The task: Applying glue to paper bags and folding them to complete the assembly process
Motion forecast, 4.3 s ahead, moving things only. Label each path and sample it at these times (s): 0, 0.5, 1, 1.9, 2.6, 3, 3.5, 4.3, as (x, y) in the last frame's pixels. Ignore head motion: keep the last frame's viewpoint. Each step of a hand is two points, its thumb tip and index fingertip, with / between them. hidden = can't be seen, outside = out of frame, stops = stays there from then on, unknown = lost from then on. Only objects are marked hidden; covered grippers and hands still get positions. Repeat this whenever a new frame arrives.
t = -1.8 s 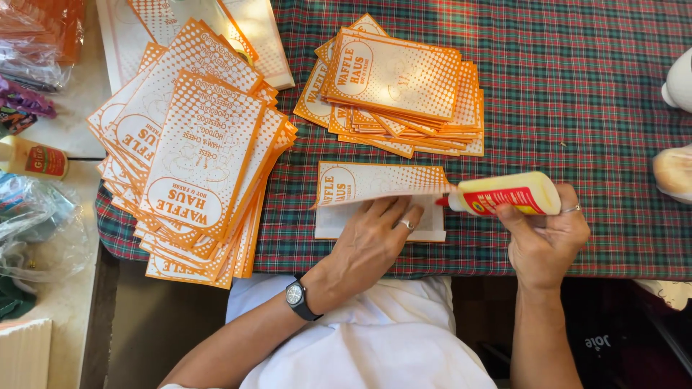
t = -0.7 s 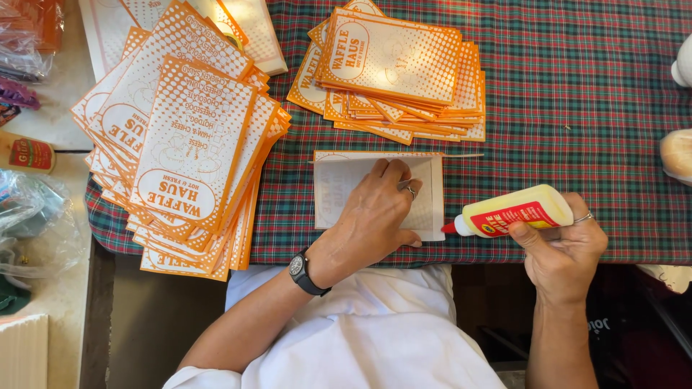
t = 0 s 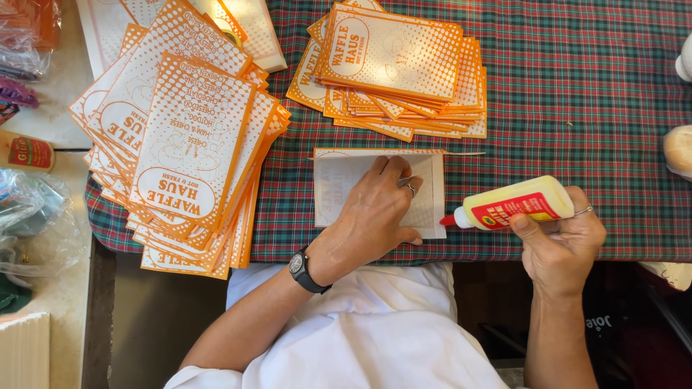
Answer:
white glue bottle with red nozzle: (512, 205) (533, 207) (517, 211) (398, 216) (547, 157) (526, 166) stops
orange and white Waffle Haus paper bag: (378, 194) (378, 194) (378, 191) (374, 174) (369, 189) (378, 185) stops
left hand: (419, 246)/(412, 188) (422, 246)/(413, 187) (420, 224)/(410, 192) (393, 134)/(413, 178) (417, 204)/(412, 201) (351, 249)/(359, 253) (338, 220)/(351, 215) (333, 219)/(339, 217)
right hand: (515, 214)/(535, 199) (543, 216)/(560, 201) (518, 220)/(544, 208) (395, 230)/(417, 210) (564, 139)/(559, 147) (507, 172)/(511, 173) (433, 217)/(427, 221) (433, 218)/(426, 217)

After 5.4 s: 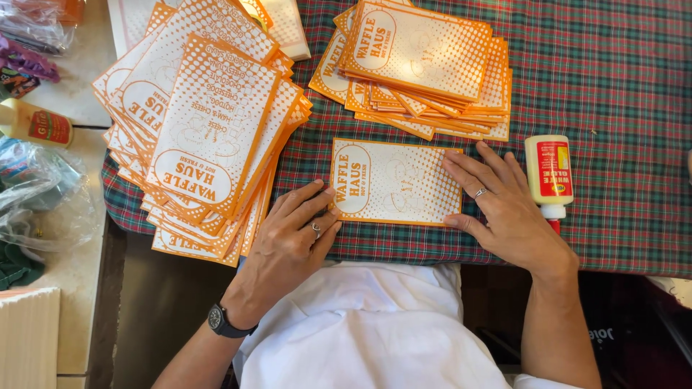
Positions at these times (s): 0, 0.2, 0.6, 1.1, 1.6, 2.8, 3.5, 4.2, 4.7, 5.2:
white glue bottle with red nozzle: (549, 175) (549, 175) (549, 175) (549, 175) (549, 175) (548, 175) (575, 183) (582, 176) stops
orange and white Waffle Haus paper bag: (396, 183) (396, 183) (394, 182) (397, 185) (406, 182) (211, 105) stops
orange and white Waffle Haus paper bag: (417, 51) (417, 51) (417, 51) (417, 51) (413, 50) (416, 182) (422, 184) (409, 179) (404, 181) (403, 183)
left hand: (339, 221)/(338, 212) (353, 205)/(337, 218) (424, 188)/(423, 181) (338, 167)/(341, 116) (443, 266)/(413, 198) (420, 231)/(419, 193) (409, 157)/(392, 169) (441, 190)/(454, 173) (460, 207)/(461, 177) (453, 232)/(461, 175)
right hand: (446, 220)/(444, 162) (447, 222)/(446, 155) (446, 229)/(447, 161) (453, 191)/(457, 142) (432, 107)/(420, 78) (549, 186)/(560, 175) (566, 192)/(597, 176) (526, 192)/(527, 188) (464, 229)/(462, 229) (470, 235)/(481, 210)

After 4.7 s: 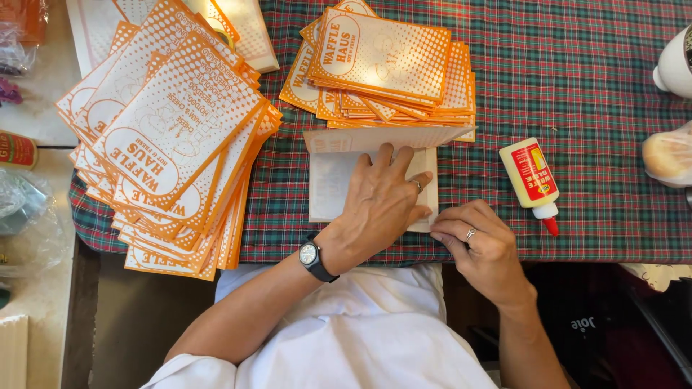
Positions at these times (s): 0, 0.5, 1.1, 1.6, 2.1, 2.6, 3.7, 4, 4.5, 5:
white glue bottle with red nozzle: (530, 177) (530, 177) (533, 175) (565, 164) (501, 170) (500, 185) (535, 207) (504, 210) (412, 213) (412, 192)
orange and white Waffle Haus paper bag: (373, 186) (374, 188) (375, 188) (371, 187) (374, 188) (374, 189) (374, 188) (373, 188) (373, 175) (376, 169)
left hand: (427, 209)/(427, 180) (422, 233)/(427, 178) (446, 213)/(424, 179) (435, 237)/(423, 177) (428, 221)/(405, 184) (417, 245)/(399, 190) (423, 223)/(399, 191) (416, 220)/(401, 186) (374, 176)/(393, 172) (380, 174)/(394, 171)
right hand: (431, 229)/(429, 229) (437, 235)/(445, 210) (527, 170)/(544, 157) (577, 178)/(590, 142) (493, 177)/(527, 165) (494, 192)/(527, 184) (531, 218)/(567, 211) (499, 217)/(530, 204) (409, 226)/(437, 208) (416, 206)/(443, 180)

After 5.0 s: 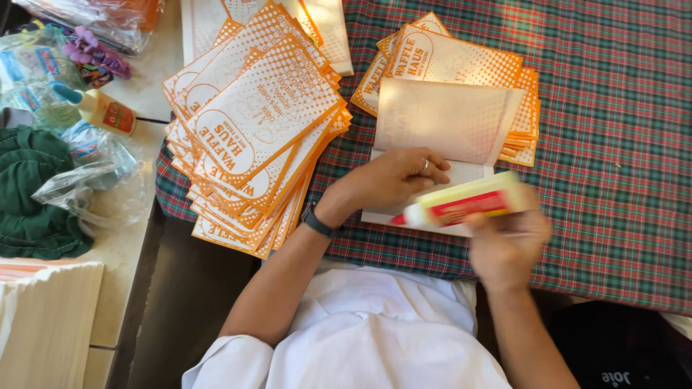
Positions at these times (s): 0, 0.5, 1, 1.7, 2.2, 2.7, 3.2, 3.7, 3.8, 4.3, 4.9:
white glue bottle with red nozzle: (467, 203) (586, 206) (586, 206) (586, 206) (586, 206) (586, 206) (586, 206) (586, 206) (586, 206) (582, 210) (573, 202)
orange and white Waffle Haus paper bag: (430, 178) (427, 191) (430, 189) (428, 188) (424, 189) (420, 190) (423, 202) (260, 92) (258, 103) stops
orange and white Waffle Haus paper bag: (456, 63) (456, 63) (456, 63) (456, 63) (456, 63) (456, 63) (451, 75) (417, 184) (421, 183) stops
left hand: (434, 184)/(448, 182) (457, 247)/(435, 257) (396, 220)/(402, 216) (391, 220)/(400, 217) (441, 200)/(436, 200) (369, 165)/(361, 135) (426, 285)/(455, 207) (219, 85)/(215, 45) (239, 93)/(219, 42) (421, 218)/(423, 196) (434, 224)/(427, 201)
right hand: (468, 218)/(498, 196) (592, 198)/(630, 177) (478, 233)/(473, 233) (471, 227)/(469, 223) (470, 238)/(483, 167) (467, 237)/(480, 168) (469, 131)/(479, 90) (470, 221)/(440, 202) (448, 241)/(447, 205) (574, 202)/(585, 193) (562, 195)/(575, 185)

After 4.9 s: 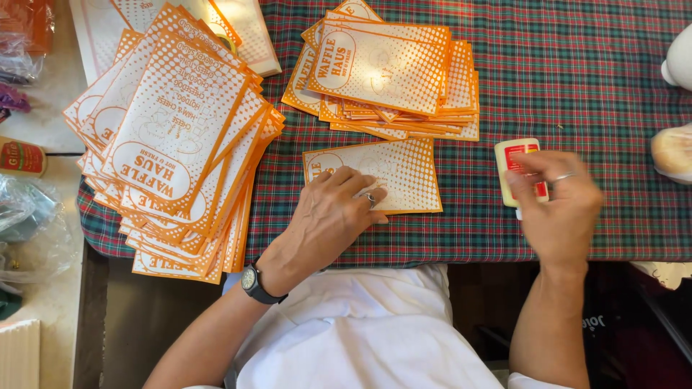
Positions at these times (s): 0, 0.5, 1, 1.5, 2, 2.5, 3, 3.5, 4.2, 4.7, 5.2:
white glue bottle with red nozzle: (521, 175) (524, 179) (524, 179) (524, 179) (524, 179) (524, 179) (524, 179) (523, 181) (491, 153) (482, 127) (505, 195)
left hand: (390, 218)/(378, 196) (372, 206)/(378, 203) (411, 179)/(423, 158) (419, 176)/(423, 172) (423, 181)/(422, 173) (423, 219)/(418, 175) (421, 230)/(427, 169) (416, 197)/(413, 162) (407, 215)/(385, 183) (405, 235)/(404, 151) (405, 234)/(401, 158)
right hand: (511, 169)/(521, 157) (430, 208)/(428, 192) (431, 211)/(434, 194) (429, 207)/(433, 196) (431, 206)/(435, 202) (444, 193)/(441, 193) (436, 202)/(449, 191) (527, 177)/(554, 154) (492, 161)/(518, 142) (479, 132)/(507, 123) (509, 202)/(527, 182)

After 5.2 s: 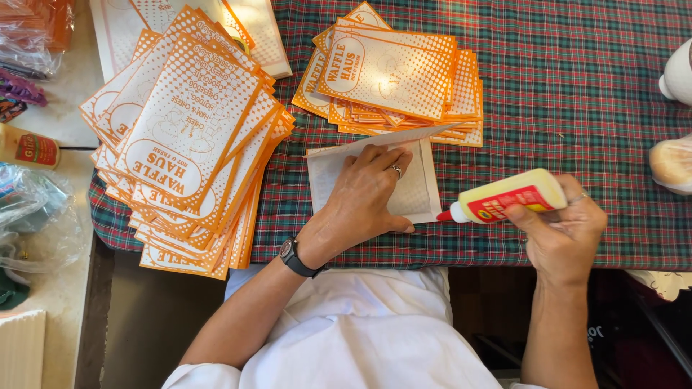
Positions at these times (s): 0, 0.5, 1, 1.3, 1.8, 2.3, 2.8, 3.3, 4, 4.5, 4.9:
white glue bottle with red nozzle: (507, 198) (503, 185) (522, 198) (519, 197) (472, 199) (385, 211) (489, 175) (517, 173) stops
orange and white Waffle Haus paper bag: (374, 183) (375, 179) (373, 179) (372, 177) (370, 176) (373, 168) (375, 165) (369, 167) (365, 180) (365, 186) (368, 187)
left hand: (409, 235)/(407, 160) (409, 223)/(406, 159) (408, 222)/(407, 158) (403, 212)/(406, 156) (381, 210)/(405, 155) (385, 169)/(403, 158) (393, 191)/(401, 171) (396, 198)/(397, 177) (409, 245)/(405, 241) (343, 239)/(347, 245) (339, 223)/(356, 217)
right hand: (511, 205)/(529, 186) (503, 191)/(526, 180) (529, 204)/(549, 190) (522, 204)/(546, 193) (472, 205)/(496, 196) (391, 221)/(411, 204) (507, 178)/(523, 146) (510, 147)/(514, 132) (497, 155)/(438, 169) (445, 194)/(428, 179) (409, 238)/(405, 238)

